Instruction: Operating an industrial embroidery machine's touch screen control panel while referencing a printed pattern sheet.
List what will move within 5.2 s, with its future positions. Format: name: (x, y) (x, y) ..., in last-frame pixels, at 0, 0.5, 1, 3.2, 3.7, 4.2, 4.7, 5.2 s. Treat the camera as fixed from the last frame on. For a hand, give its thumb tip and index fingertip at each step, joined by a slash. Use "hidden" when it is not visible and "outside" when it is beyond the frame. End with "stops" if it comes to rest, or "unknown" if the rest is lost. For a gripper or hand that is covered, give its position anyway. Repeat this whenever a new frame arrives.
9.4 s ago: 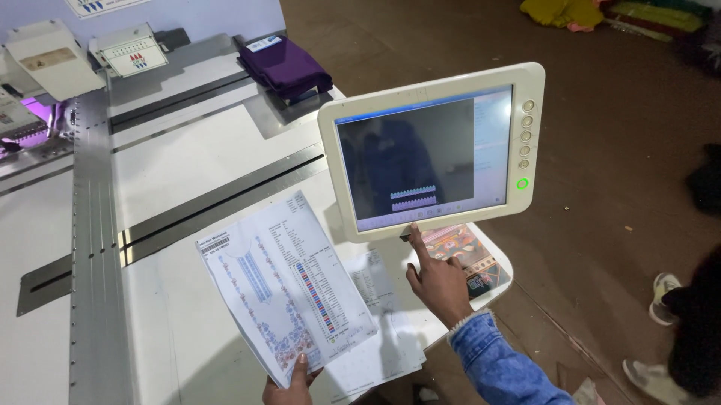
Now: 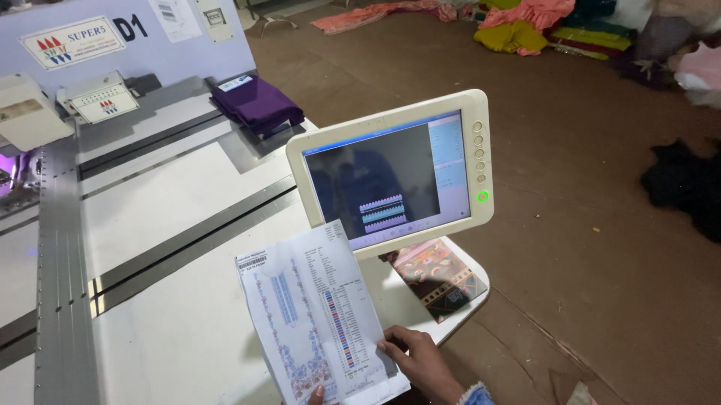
printed embroidery pattern sheets: (320, 320) (318, 321) (311, 322) (302, 317) stops
right hand: (380, 345)/(382, 350) (377, 345)/(379, 350) (374, 346)/(377, 351) (373, 346)/(367, 331) stops

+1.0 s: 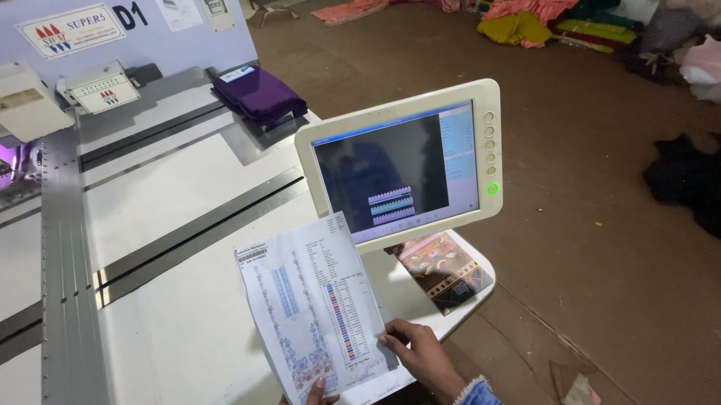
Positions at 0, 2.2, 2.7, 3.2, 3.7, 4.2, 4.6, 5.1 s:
right hand: (380, 336)/(384, 342) (379, 337)/(373, 322) stops

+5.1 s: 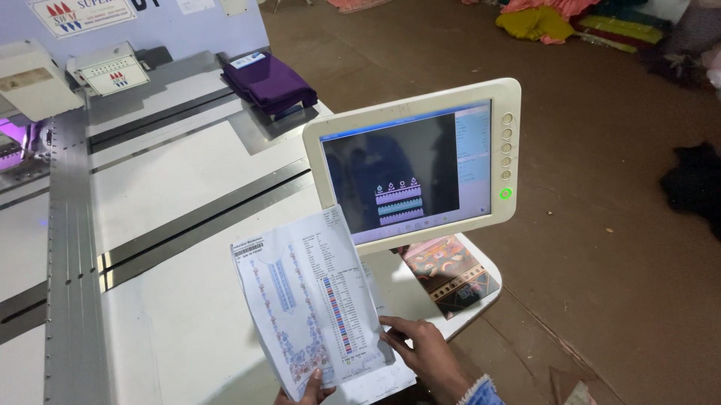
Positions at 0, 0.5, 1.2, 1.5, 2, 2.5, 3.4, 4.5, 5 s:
printed embroidery pattern sheets: (313, 303) (313, 303) (313, 303) (315, 302) (315, 301) (316, 301) (376, 317) (364, 334) (367, 333)
left hand: (320, 367)/(305, 374) (320, 366)/(306, 374) (320, 365)/(305, 372) (320, 367)/(304, 369) (321, 365)/(306, 369) (322, 365)/(307, 373) (362, 335)/(334, 318) (333, 329)/(334, 332) (318, 324)/(315, 339)
right hand: (382, 336)/(376, 322) (381, 336)/(377, 322) (381, 336)/(376, 322) (381, 335)/(376, 323) (382, 335)/(375, 322) (385, 331)/(379, 320) (383, 344)/(383, 335) (416, 304)/(415, 311) (423, 298)/(415, 293)

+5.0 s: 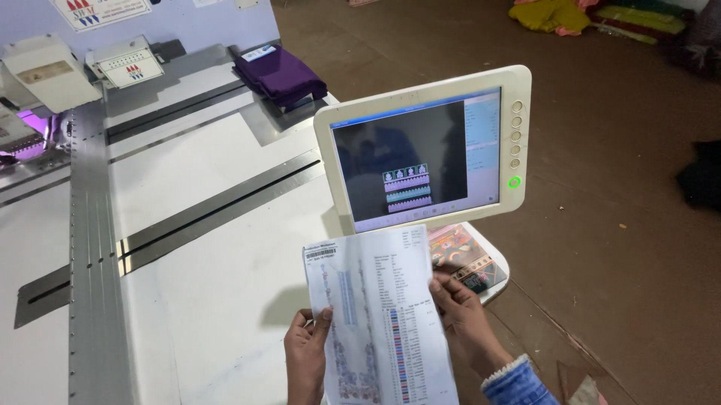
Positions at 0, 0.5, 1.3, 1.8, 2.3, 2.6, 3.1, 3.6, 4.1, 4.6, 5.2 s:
printed embroidery pattern sheets: (375, 318) (370, 320) (413, 337) (411, 339) (411, 338) (408, 327) (410, 311) (425, 333) (380, 308) (381, 311) (367, 317)
left hand: (327, 308)/(325, 322) (322, 306)/(322, 318) (385, 286)/(383, 291) (376, 293)/(385, 287) (387, 293)/(385, 294) (372, 302)/(371, 302) (391, 329)/(334, 261) (399, 314)/(395, 290) (330, 282)/(338, 267) (342, 326)/(346, 321) (326, 333)/(333, 333)
right hand: (431, 285)/(423, 280) (423, 291)/(423, 276) (417, 298)/(415, 306) (424, 284)/(433, 303) (415, 294)/(411, 313) (434, 280)/(423, 289) (450, 269)/(439, 292) (463, 244)/(441, 250) (420, 303)/(405, 278) (410, 301)/(408, 291) (402, 305)/(405, 313)

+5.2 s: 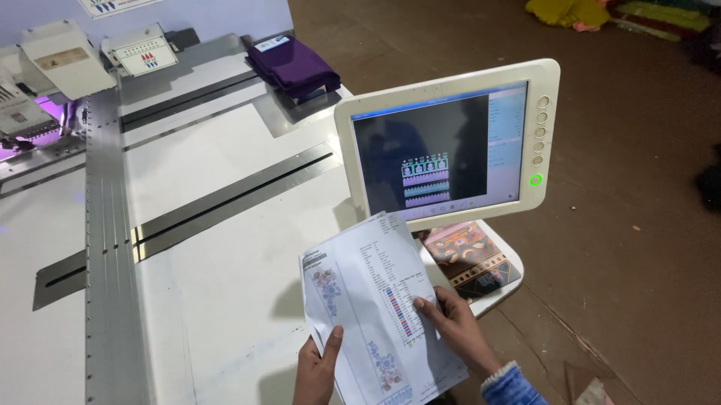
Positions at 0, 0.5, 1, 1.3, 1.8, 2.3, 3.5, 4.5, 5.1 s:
printed embroidery pattern sheets: (380, 312) (379, 316) (381, 313) (384, 309) (385, 307) (387, 307) (348, 301) (337, 308) (334, 310)
left hand: (339, 327)/(345, 327) (351, 344)/(346, 334) (354, 344)/(350, 331) (360, 344)/(359, 335) (360, 339)/(357, 330) (362, 337)/(363, 328) (331, 333)/(323, 327) (320, 338)/(316, 333) (309, 345)/(312, 339)
right hand: (416, 301)/(418, 310) (412, 313)/(409, 304) (413, 310)/(411, 304) (415, 308)/(414, 302) (417, 306)/(413, 298) (419, 303)/(414, 297) (493, 232)/(507, 203) (443, 251)/(456, 221) (384, 222)/(383, 192)

